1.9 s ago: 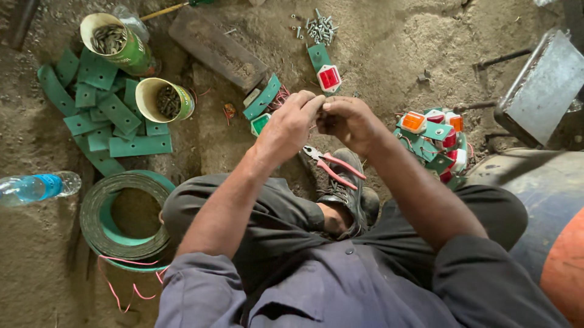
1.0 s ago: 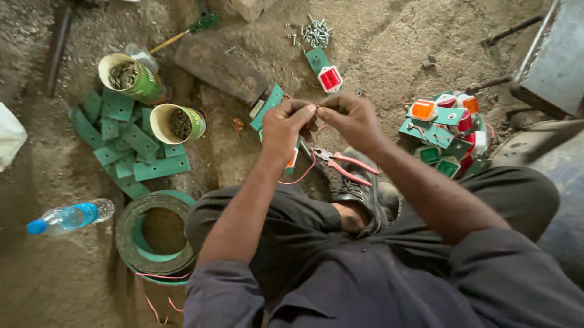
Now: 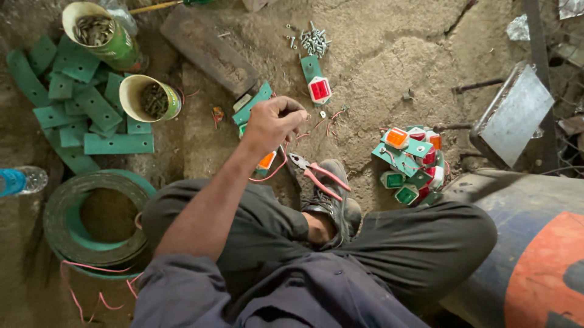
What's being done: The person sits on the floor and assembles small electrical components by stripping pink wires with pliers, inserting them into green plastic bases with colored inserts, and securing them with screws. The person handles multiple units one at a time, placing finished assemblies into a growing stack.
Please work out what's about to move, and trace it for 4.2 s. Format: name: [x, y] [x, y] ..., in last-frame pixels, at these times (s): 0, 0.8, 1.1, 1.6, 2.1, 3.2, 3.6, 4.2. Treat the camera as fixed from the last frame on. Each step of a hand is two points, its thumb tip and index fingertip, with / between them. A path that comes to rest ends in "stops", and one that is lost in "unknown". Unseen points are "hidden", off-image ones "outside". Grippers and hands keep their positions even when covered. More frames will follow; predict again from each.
short pink wire: [281, 164] [274, 160] [279, 163] [284, 183] [232, 159] [219, 168] [300, 127] [290, 111]
left hand: [302, 113]/[302, 113] [294, 109]/[296, 109] [300, 111]/[304, 110] [302, 117]/[300, 124] [306, 127]/[307, 122] [303, 134]/[304, 130] [292, 137]/[294, 142] [272, 121]/[270, 120]
right hand: [467, 48]/[481, 3] [311, 120]/[305, 116] [310, 113]/[306, 111] [311, 130]/[307, 126] [319, 129]/[315, 127] [314, 130]/[310, 129] [323, 123]/[326, 119] [311, 155]/[327, 141]

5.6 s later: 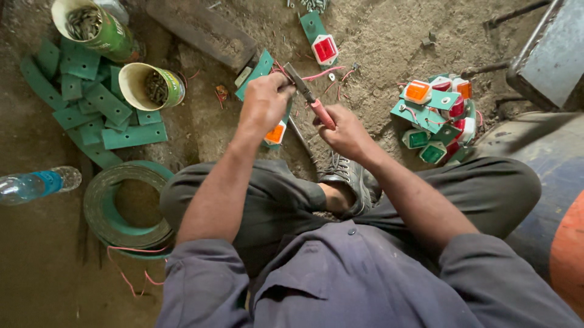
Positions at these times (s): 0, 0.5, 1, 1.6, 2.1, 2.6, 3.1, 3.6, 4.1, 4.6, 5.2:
pink-handled pliers: [313, 100] [307, 94] [295, 101] [320, 109] [311, 83] [311, 83] [315, 93] [335, 135] [327, 144] [326, 144] [334, 149]
short pink wire: [310, 77] [286, 78] [274, 80] [265, 57] [271, 59] [277, 60] [283, 61] [290, 69] [292, 74] [282, 77] [282, 77]
left hand: [292, 90]/[289, 86] [285, 81]/[295, 52] [287, 72]/[295, 67] [268, 61]/[266, 59] [284, 70]/[285, 65] [288, 71]/[289, 69] [290, 77]/[289, 87] [286, 79]/[289, 80] [286, 85]/[286, 84] [279, 110]/[283, 106] [316, 116]/[315, 113]
right hand: [321, 130]/[317, 118] [301, 119]/[301, 111] [303, 115]/[298, 128] [322, 129]/[312, 128] [310, 115]/[311, 90] [321, 102]/[316, 92] [327, 132]/[315, 127] [345, 152]/[340, 140] [318, 151]/[330, 146] [320, 152]/[333, 150] [321, 127]/[318, 101]

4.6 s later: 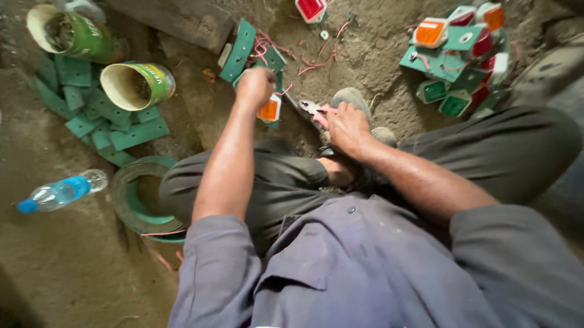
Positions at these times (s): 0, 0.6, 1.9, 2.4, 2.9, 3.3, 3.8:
long pink wire: [160, 237] [155, 245] [175, 235] [235, 177] [156, 191] [115, 161] [155, 155]
left hand: [270, 82]/[274, 77] [304, 84]/[305, 81] unknown
right hand: [317, 121]/[333, 117] [305, 97]/[295, 69] [388, 114]/[352, 105] outside outside [328, 91]/[298, 80] [348, 89]/[339, 83]

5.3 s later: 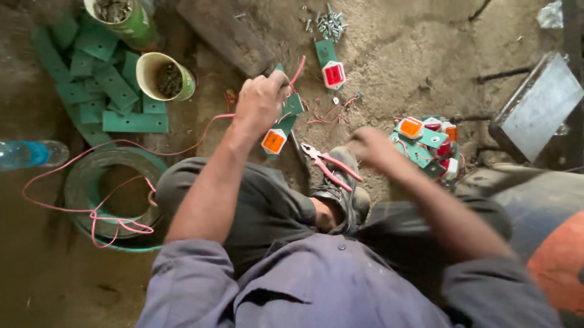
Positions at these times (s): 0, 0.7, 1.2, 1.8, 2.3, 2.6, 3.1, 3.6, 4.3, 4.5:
pink-handled pliers: [326, 163] [328, 162] [316, 128] [317, 113] [321, 106] [320, 107] [322, 105] [318, 105] [309, 114] [321, 105]
long pink wire: [105, 145] [107, 140] [116, 139] [117, 138] [144, 144] [124, 138] [125, 137] [130, 137] stops
left hand: [288, 89]/[282, 87] [280, 74]/[283, 76] [301, 87]/[299, 86] [304, 92]/[301, 90] [304, 88]/[303, 84] [304, 89]/[303, 85] [309, 91]/[312, 93] [318, 99]/[303, 103] [316, 98]/[299, 99] [306, 88]/[304, 89]
right hand: [347, 150]/[350, 143] [323, 170]/[329, 172] [328, 159]/[310, 136] [323, 139]/[314, 120] [328, 131]/[319, 118] [332, 129]/[327, 121] [331, 120]/[329, 116] [327, 136]/[316, 129] [308, 139]/[297, 124] [316, 137]/[307, 125]

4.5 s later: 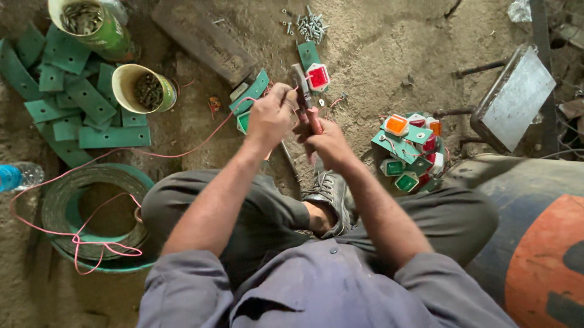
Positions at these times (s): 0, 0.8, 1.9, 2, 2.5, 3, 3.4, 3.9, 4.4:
pink-handled pliers: [308, 109] [310, 111] [335, 117] [330, 124] [314, 153] stops
long pink wire: [109, 153] [101, 152] [112, 153] [118, 144] [114, 149] [102, 168] [104, 166] [83, 165] [95, 148]
left hand: [293, 93]/[290, 94] [290, 96]/[295, 106] [312, 117]/[309, 117] [276, 76]/[276, 78] [286, 92]/[287, 102] [302, 115]/[307, 110] [302, 116]/[303, 116] [309, 130]/[310, 126] [308, 128]/[300, 125]
right hand: [306, 141]/[296, 129] [313, 118]/[312, 121] [323, 123]/[320, 122] [327, 135]/[325, 144] [312, 121]/[308, 103] [324, 109]/[315, 103] [328, 114]/[321, 107] [325, 120]/[336, 117] [324, 139]/[322, 113]

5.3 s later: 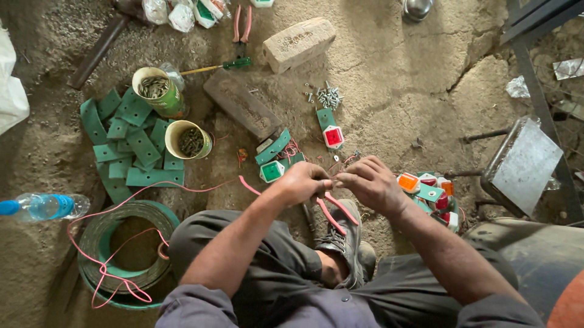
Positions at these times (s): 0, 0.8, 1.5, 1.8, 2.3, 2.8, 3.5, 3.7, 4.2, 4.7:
long pink wire: [137, 192] [138, 193] [137, 191] [143, 189] [159, 184] [160, 183] [154, 184] [151, 186] [151, 192] [143, 194]
left hand: [333, 183]/[330, 187] [328, 187]/[325, 192] [328, 182]/[330, 177] [331, 173]/[337, 160] [326, 170]/[336, 156] [329, 166]/[332, 164] [324, 158]/[327, 159] [320, 159]/[320, 162] [321, 164]/[320, 159] [319, 163]/[319, 157]
right hand: [339, 186]/[340, 175] [339, 188]/[343, 182] [343, 181]/[337, 187] [343, 171]/[332, 171] [341, 164]/[330, 166] [336, 167]/[335, 166] [330, 164]/[329, 164] [326, 162]/[329, 159] [332, 162]/[328, 162] [326, 162]/[323, 162]

